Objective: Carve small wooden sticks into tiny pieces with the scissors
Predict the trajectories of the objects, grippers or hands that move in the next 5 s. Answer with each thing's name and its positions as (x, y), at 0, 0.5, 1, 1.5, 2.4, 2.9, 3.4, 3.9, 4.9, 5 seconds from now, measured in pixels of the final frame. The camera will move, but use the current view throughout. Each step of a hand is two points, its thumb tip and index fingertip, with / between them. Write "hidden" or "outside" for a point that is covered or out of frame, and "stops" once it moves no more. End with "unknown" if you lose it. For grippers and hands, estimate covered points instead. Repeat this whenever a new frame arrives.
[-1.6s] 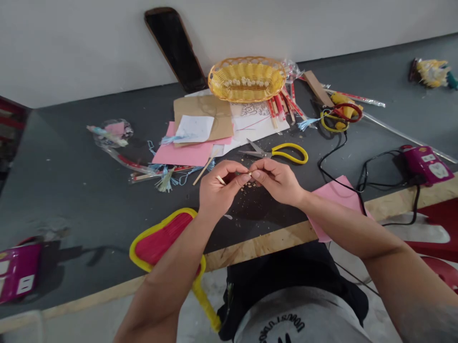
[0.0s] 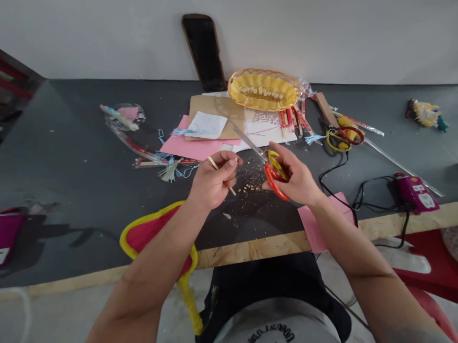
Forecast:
scissors with red and yellow handles: (266, 161) (260, 173) (261, 175) (265, 168) (259, 173) (259, 175) stops
left hand: (242, 161)/(235, 161) (245, 168)/(228, 156) (246, 167)/(226, 154) (244, 165)/(222, 156) (245, 166)/(221, 154) (242, 164)/(214, 157) (244, 165)/(222, 157) (246, 167)/(223, 158) (244, 167)/(218, 159) (244, 167)/(217, 159)
right hand: (260, 185)/(267, 145) (254, 196)/(254, 160) (255, 200)/(254, 163) (255, 195)/(258, 160) (253, 192)/(255, 160) (253, 189)/(255, 165) (252, 197)/(254, 165) stops

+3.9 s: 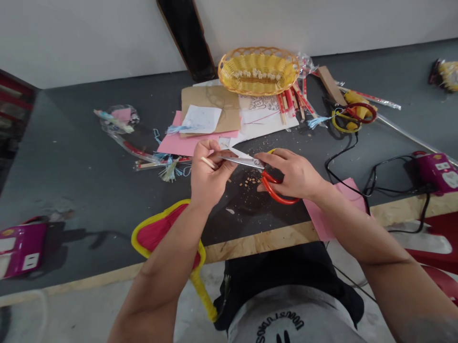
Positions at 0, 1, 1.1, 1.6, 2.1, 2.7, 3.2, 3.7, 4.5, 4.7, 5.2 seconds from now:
scissors with red and yellow handles: (262, 167) (261, 169) (261, 169) (260, 167) (260, 169) (264, 159) (259, 166) (258, 164) (274, 151) stops
short thin wooden stick: (215, 169) (213, 168) (213, 168) (211, 168) (212, 168) (210, 168) (209, 167) (208, 168) (223, 172) (228, 175) (232, 178)
tiny wooden piece: hidden hidden hidden hidden hidden (235, 158) hidden hidden (247, 162) (252, 168) hidden
left hand: (243, 160)/(218, 152) (240, 160)/(212, 154) (241, 160)/(211, 154) (240, 161)/(211, 154) (240, 161)/(212, 155) (238, 157)/(210, 150) (240, 158)/(209, 149) (240, 158)/(207, 151) (248, 162)/(227, 152) (256, 167)/(236, 156) (258, 171)/(243, 158)
right hand: (256, 188)/(254, 158) (256, 192)/(252, 160) (256, 192)/(253, 160) (254, 188)/(253, 158) (255, 188)/(252, 160) (256, 182)/(257, 151) (253, 181)/(253, 155) (258, 177)/(254, 155) (276, 167)/(277, 151) (271, 158)/(267, 155) (262, 165)/(262, 167)

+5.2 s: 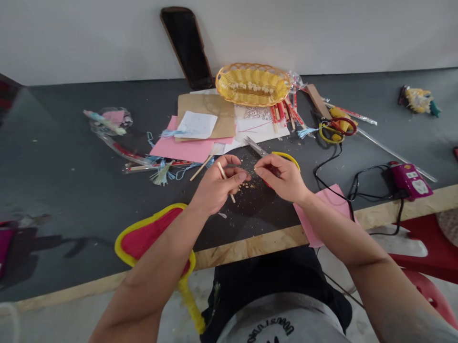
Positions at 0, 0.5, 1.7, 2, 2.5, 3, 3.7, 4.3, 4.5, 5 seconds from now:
short thin wooden stick: (226, 182) (228, 182) (230, 184) (241, 178) (244, 176) stops
left hand: (251, 176)/(238, 164) (249, 168)/(242, 163) (243, 163)/(247, 165) (254, 177)/(253, 176) (253, 176)/(251, 179) (252, 173)/(251, 176) (252, 175)/(251, 177) stops

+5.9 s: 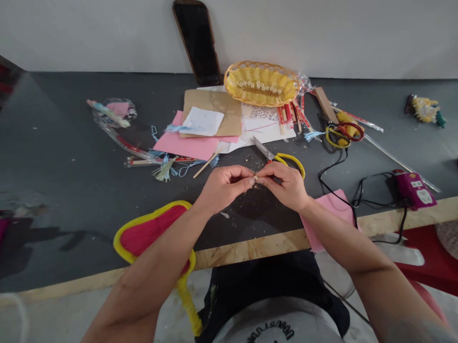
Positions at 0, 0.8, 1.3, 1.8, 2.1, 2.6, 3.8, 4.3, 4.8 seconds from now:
scissors with red and yellow handles: (273, 158) (273, 158) (273, 158) (273, 158) (270, 158) (273, 160) (263, 173) stops
short thin wooden stick: (250, 178) (251, 178) (249, 172) (246, 169) (244, 168) (244, 167) hidden hidden hidden
tiny wooden piece: (255, 177) (256, 177) (253, 171) (249, 168) (248, 167) (247, 165) hidden hidden hidden
left hand: (257, 180)/(255, 183) (257, 180)/(256, 182) (254, 173)/(252, 177) (251, 170)/(250, 173) (250, 169)/(248, 172) stops
right hand: (257, 178)/(256, 181) (257, 178)/(256, 180) (261, 172)/(258, 177) (263, 170)/(258, 174) (274, 165)/(267, 161) (283, 172)/(282, 157) (258, 201)/(258, 159) (257, 195)/(257, 161) (256, 198)/(257, 159)

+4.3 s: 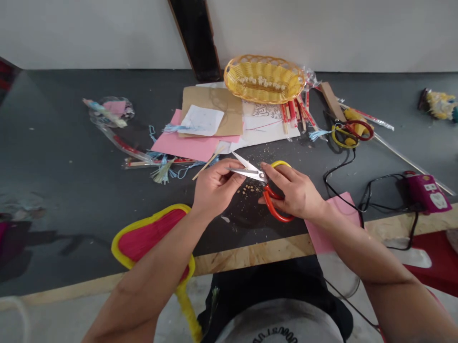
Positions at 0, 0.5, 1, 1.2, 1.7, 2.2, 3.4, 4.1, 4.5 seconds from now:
left hand: (250, 171)/(247, 173) (250, 172)/(249, 172) (252, 173)/(249, 175) (253, 174)/(248, 172) (252, 176)/(250, 181) (251, 175)/(248, 174) (254, 176)/(250, 179) (254, 176)/(250, 184) (254, 176)/(250, 176)

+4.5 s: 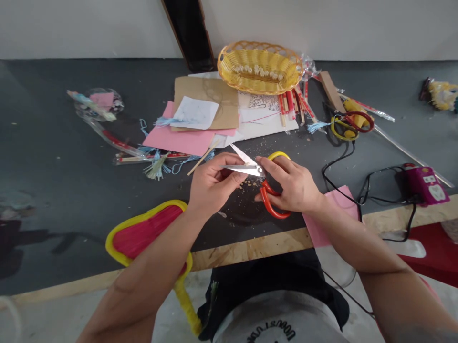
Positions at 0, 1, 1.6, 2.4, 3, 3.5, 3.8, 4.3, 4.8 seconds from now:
right hand: (255, 196)/(256, 160) (254, 203)/(255, 160) (255, 195)/(256, 158) (255, 197)/(257, 161) (254, 200)/(255, 159) (256, 194)/(256, 161) (255, 198)/(255, 160) (255, 197)/(255, 163) (257, 205)/(254, 169)

